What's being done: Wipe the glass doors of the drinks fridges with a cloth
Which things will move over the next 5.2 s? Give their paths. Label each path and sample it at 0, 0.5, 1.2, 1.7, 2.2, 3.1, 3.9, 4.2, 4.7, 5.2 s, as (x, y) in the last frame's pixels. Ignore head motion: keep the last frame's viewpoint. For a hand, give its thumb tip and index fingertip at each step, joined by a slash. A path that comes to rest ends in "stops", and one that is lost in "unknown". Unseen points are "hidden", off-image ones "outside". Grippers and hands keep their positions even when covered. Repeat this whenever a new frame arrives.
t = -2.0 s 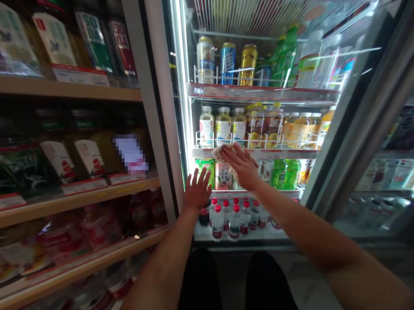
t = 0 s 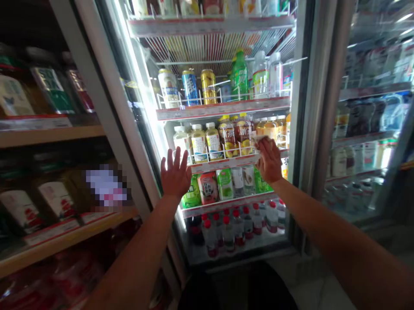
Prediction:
small beige cloth: (260, 142) (273, 100) (194, 112) (173, 153) (182, 160) (153, 76) (199, 67) (225, 78) (198, 73) (156, 105)
left hand: (190, 166)/(187, 150) (190, 167)/(187, 150) (190, 167)/(187, 151) (187, 174)/(177, 157) (200, 165)/(174, 148) (173, 91)/(159, 70) (214, 92)/(211, 67) (234, 101)/(238, 82) (212, 96)/(212, 76) (176, 120)/(166, 103)
right hand: (260, 156)/(258, 141) (268, 119)/(270, 98) (204, 131)/(192, 113) (186, 171)/(172, 159) (243, 131)/(240, 114) (260, 102)/(265, 84) (265, 113)/(263, 94) stops

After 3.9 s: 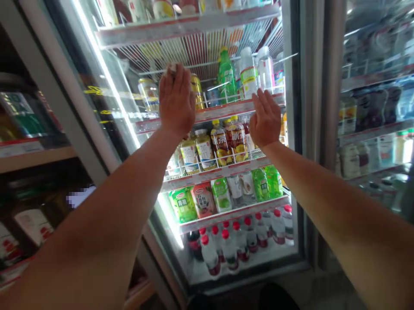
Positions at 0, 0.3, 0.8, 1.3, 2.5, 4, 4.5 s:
small beige cloth: (173, 72) (203, 82) (172, 80) (128, 120) (157, 171) (214, 178) (214, 165)
left hand: (195, 98)/(188, 71) (217, 106)/(220, 84) (192, 103)/(189, 81) (153, 134)/(142, 116) (172, 184)/(169, 168) (210, 189)/(225, 181) (208, 180)/(223, 169)
right hand: (255, 116)/(251, 94) (256, 116)/(251, 95) (257, 117)/(253, 95) (257, 117)/(255, 96) (252, 138)/(254, 118) stops

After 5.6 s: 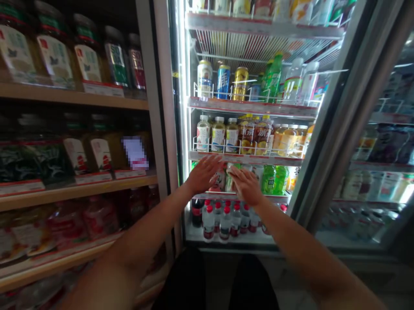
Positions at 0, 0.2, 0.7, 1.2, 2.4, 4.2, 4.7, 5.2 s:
small beige cloth: (233, 175) (244, 167) (239, 159) (227, 158) (229, 127) hidden hidden hidden
left hand: (218, 175)/(225, 160) (207, 165)/(209, 150) stops
right hand: (235, 180)/(227, 172) (249, 169)/(244, 158) (244, 163)/(240, 151) (237, 167)/(226, 158) (237, 142)/(229, 128) unknown

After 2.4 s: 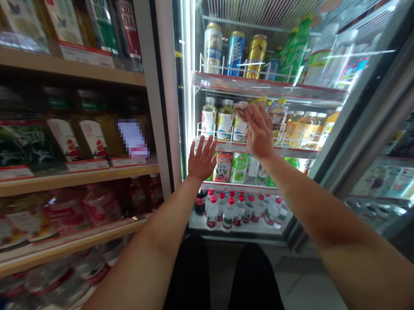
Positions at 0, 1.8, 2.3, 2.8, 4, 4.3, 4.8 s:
small beige cloth: (242, 110) hidden hidden hidden (248, 161) (226, 176) (227, 144)

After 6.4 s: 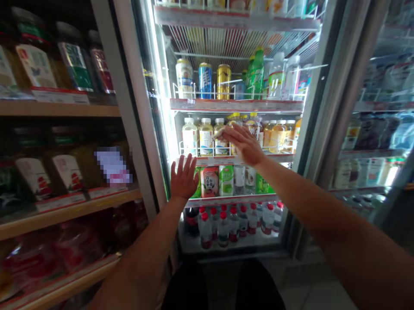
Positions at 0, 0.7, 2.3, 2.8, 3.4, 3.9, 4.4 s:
small beige cloth: (223, 133) (249, 129) (275, 126) (280, 127) (287, 128) (260, 139) (225, 160)
right hand: (235, 142)/(221, 133) (254, 141)/(246, 127) (276, 136)/(274, 119) unknown

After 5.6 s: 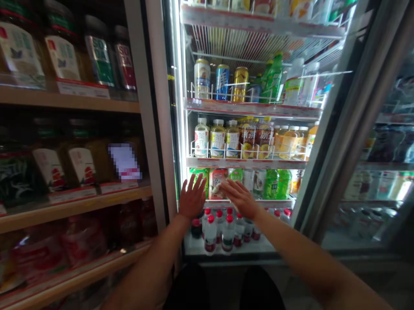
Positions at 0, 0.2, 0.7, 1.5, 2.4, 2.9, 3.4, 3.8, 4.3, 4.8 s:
small beige cloth: (222, 187) (214, 205) (230, 209) (256, 216) (286, 215) (282, 203) (250, 206) (225, 187) (220, 166) (213, 138)
left hand: (203, 191)/(207, 178) (204, 191)/(206, 177) (215, 210)/(211, 194) (238, 225)/(238, 212) (252, 191)/(254, 178) (251, 191)/(256, 178) (248, 220)/(247, 202) (229, 200)/(236, 189) (220, 179)/(227, 167) (213, 151)/(221, 139)
right hand: (231, 197)/(218, 192) (224, 211)/(213, 207) (243, 213)/(230, 207) (269, 221)/(257, 214) (285, 222)/(283, 209) (283, 214)/(284, 200) (249, 211)/(251, 194) (265, 163)/(265, 147) (266, 167)/(263, 153) (273, 125)/(270, 107)

